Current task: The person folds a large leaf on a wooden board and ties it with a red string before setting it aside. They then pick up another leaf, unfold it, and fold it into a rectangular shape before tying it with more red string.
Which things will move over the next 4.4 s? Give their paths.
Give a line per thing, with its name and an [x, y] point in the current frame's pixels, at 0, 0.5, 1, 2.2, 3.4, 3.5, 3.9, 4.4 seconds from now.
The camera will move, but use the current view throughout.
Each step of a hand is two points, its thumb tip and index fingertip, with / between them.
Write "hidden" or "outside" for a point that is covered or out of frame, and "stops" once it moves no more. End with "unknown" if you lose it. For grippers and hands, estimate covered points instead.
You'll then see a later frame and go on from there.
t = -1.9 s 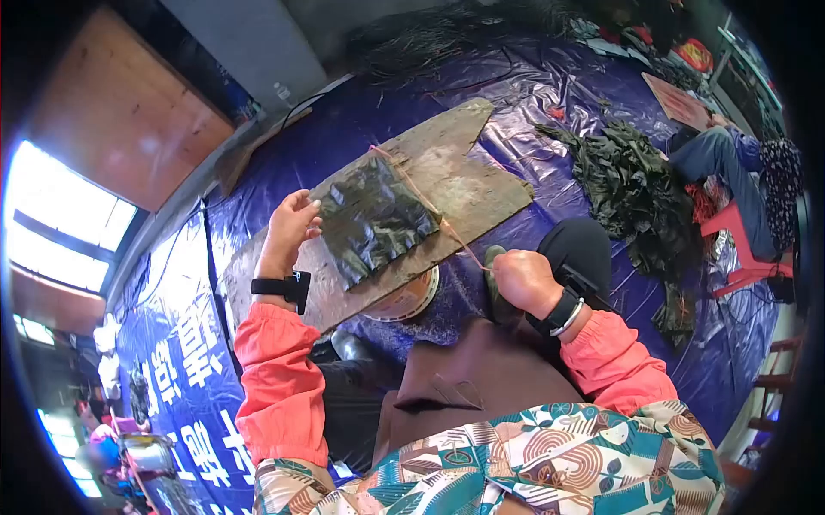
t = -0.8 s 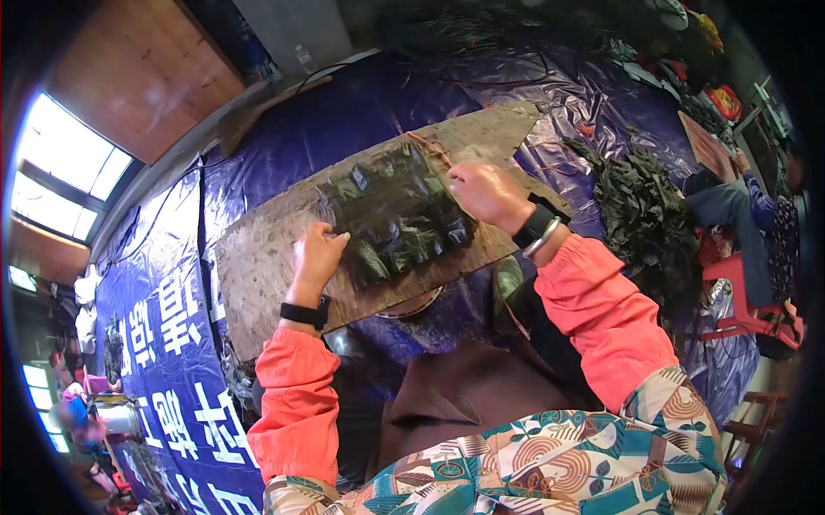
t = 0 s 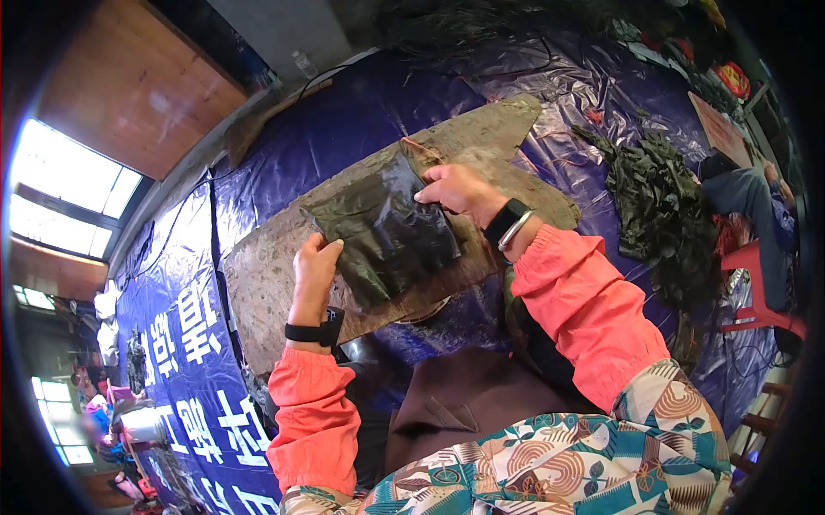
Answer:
folded dark green leaf bundle: [384, 229] [448, 195] [470, 199] [475, 194] stops
red string: [425, 151] [425, 151] [425, 151] [535, 203] [492, 178] [492, 176] [499, 176] [490, 180]
left hand: [340, 242]/[339, 247] [389, 200]/[393, 191] [422, 199]/[421, 199] [504, 216]/[507, 218] [434, 132]/[422, 136] [434, 134]/[421, 139] [428, 120]/[425, 126] [429, 135]/[422, 137]
right hand: [417, 192]/[418, 191] [498, 155]/[481, 143] [508, 164]/[501, 135] [544, 171]/[538, 170] [490, 142]/[492, 144] stops

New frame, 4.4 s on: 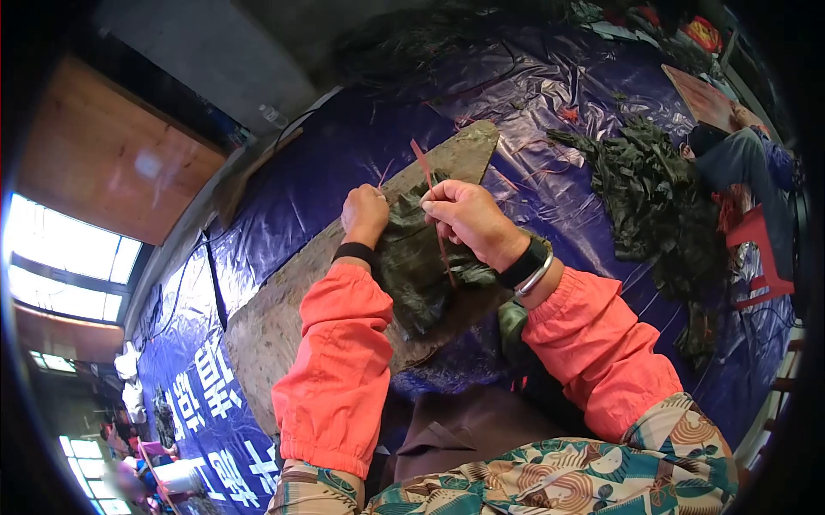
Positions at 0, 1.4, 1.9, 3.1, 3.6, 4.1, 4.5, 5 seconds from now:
red string: [441, 241] [441, 239] [440, 234] [413, 215] [410, 224] [417, 214] [428, 221] [419, 229]
left hand: [382, 193]/[377, 195] [387, 182]/[391, 178] [411, 180]/[417, 178] [360, 168]/[364, 168] [352, 164]/[352, 161] [386, 183]/[389, 184] [413, 202]/[416, 203] [406, 203]/[408, 210]
right hand: [427, 204]/[426, 207] [427, 198]/[428, 198] [430, 203]/[433, 204] [435, 230]/[429, 227] [425, 238]/[426, 235] [420, 221]/[421, 226] [422, 214]/[427, 224] [446, 167]/[448, 159]

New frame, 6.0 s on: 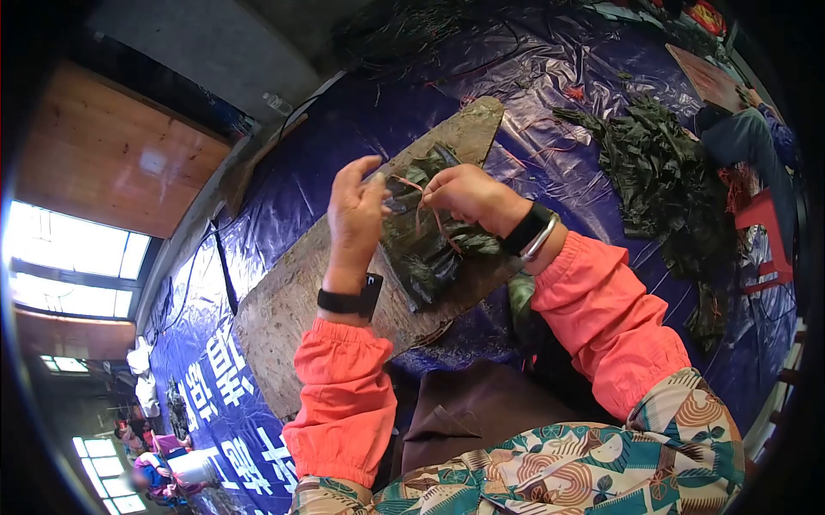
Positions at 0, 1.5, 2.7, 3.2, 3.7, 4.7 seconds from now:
red string: [428, 203] [428, 211] [432, 213] [418, 203] [406, 192] [410, 203]
left hand: [384, 171]/[384, 163] [419, 194]/[416, 187] [431, 209]/[438, 209] [415, 196]/[425, 202] [397, 186]/[405, 189] [403, 205]/[390, 193]
right hand: [430, 196]/[428, 198] [421, 196]/[420, 194] [423, 181]/[417, 172] [420, 203]/[422, 188] [416, 204]/[413, 196] [421, 201]/[421, 205]

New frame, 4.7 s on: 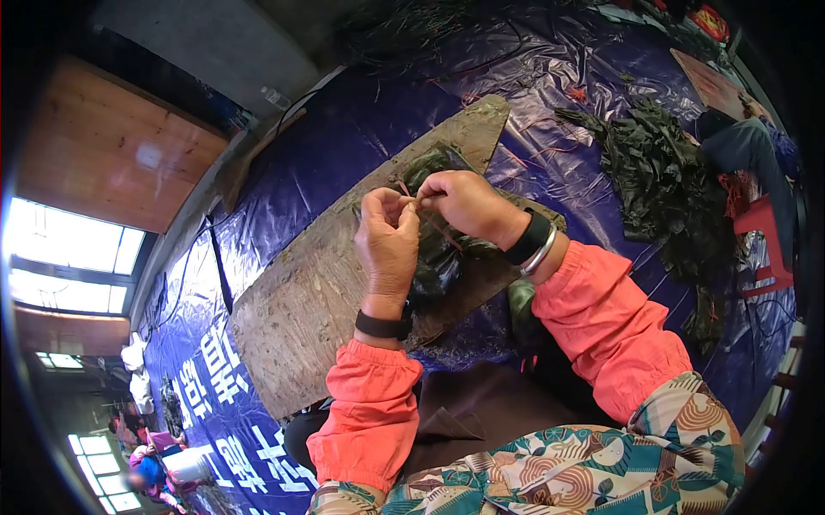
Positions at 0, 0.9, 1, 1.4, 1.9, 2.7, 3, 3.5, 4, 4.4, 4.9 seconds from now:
red string: [415, 202] [422, 206] [422, 207] [424, 205] [427, 200] [419, 216] [421, 222] [416, 215] [434, 225] [424, 225] [428, 217]
left hand: [408, 204]/[395, 191] [408, 220]/[406, 225] [408, 220]/[410, 225] [409, 226]/[412, 228] [418, 189]/[430, 196] [413, 195]/[416, 201] [413, 196]/[415, 203] [386, 195]/[392, 193] [407, 203]/[412, 176] [379, 198]/[381, 184] [404, 218]/[397, 193]
right hand: [427, 200]/[427, 204] [435, 199]/[427, 194] [436, 196]/[429, 190] [439, 188]/[438, 179] [433, 191]/[427, 185] [456, 236]/[442, 239] [451, 243]/[438, 246] [474, 188]/[470, 184] [482, 277]/[470, 269] [475, 225]/[465, 217] [412, 200]/[406, 194]

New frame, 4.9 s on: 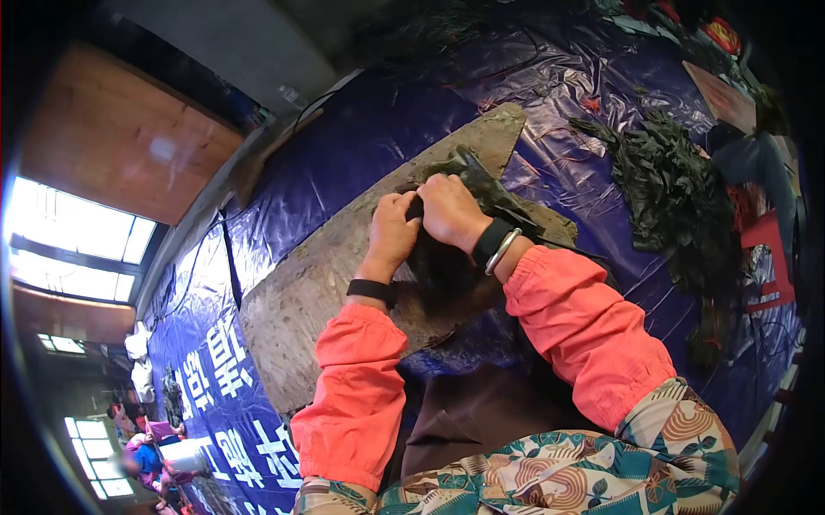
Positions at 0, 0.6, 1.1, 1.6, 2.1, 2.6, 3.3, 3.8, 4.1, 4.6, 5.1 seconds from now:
folded dark green leaf bundle: [454, 232] [459, 236] [467, 232] [462, 234] [465, 233] [443, 249] [352, 368] [189, 324] [124, 370] outside outside
red string: [444, 219] [449, 209] [451, 222] [448, 216] [448, 217] [412, 222] hidden hidden hidden hidden hidden
left hand: [421, 219]/[415, 194] [422, 222]/[405, 192] [431, 210]/[436, 184] [412, 251]/[399, 252] [422, 249]/[420, 255] [422, 252]/[420, 241] [377, 350]/[375, 328] [169, 334]/[166, 311] [117, 390]/[112, 372] outside outside
right hand: [430, 202]/[424, 196] [464, 171]/[461, 163] [479, 281]/[471, 276] [491, 190]/[508, 184] [504, 180]/[500, 178] [446, 217]/[451, 202] [385, 391]/[363, 371] [377, 443]/[342, 438] [488, 398]/[462, 389] [460, 340]/[440, 317] [332, 431]/[309, 419]

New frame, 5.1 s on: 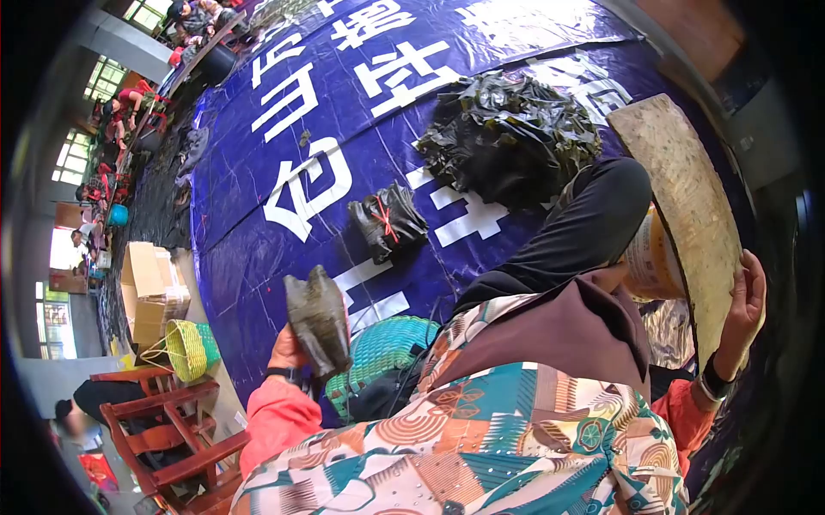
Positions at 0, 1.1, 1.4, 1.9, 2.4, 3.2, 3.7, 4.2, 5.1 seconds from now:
folded dark green leaf bundle: [318, 319] [386, 223] [387, 223] [378, 219] [378, 219] [378, 219] [378, 219] hidden hidden
long yellow-edged green leaf: [509, 157] [509, 157] [509, 157] [509, 157] [518, 152] hidden hidden [721, 211] [719, 244]
left hand: [300, 313]/[326, 305] [368, 235]/[361, 237] [358, 230]/[350, 233] [529, 143]/[528, 125] [523, 124]/[524, 123] unknown
right hand: [744, 272]/[748, 252] [708, 264]/[712, 245] [713, 272]/[717, 256] [706, 291]/[709, 280] [704, 289]/[707, 282] [754, 260]/[759, 247] [752, 194]/[767, 195] [748, 331]/[748, 331] [732, 348]/[732, 348]

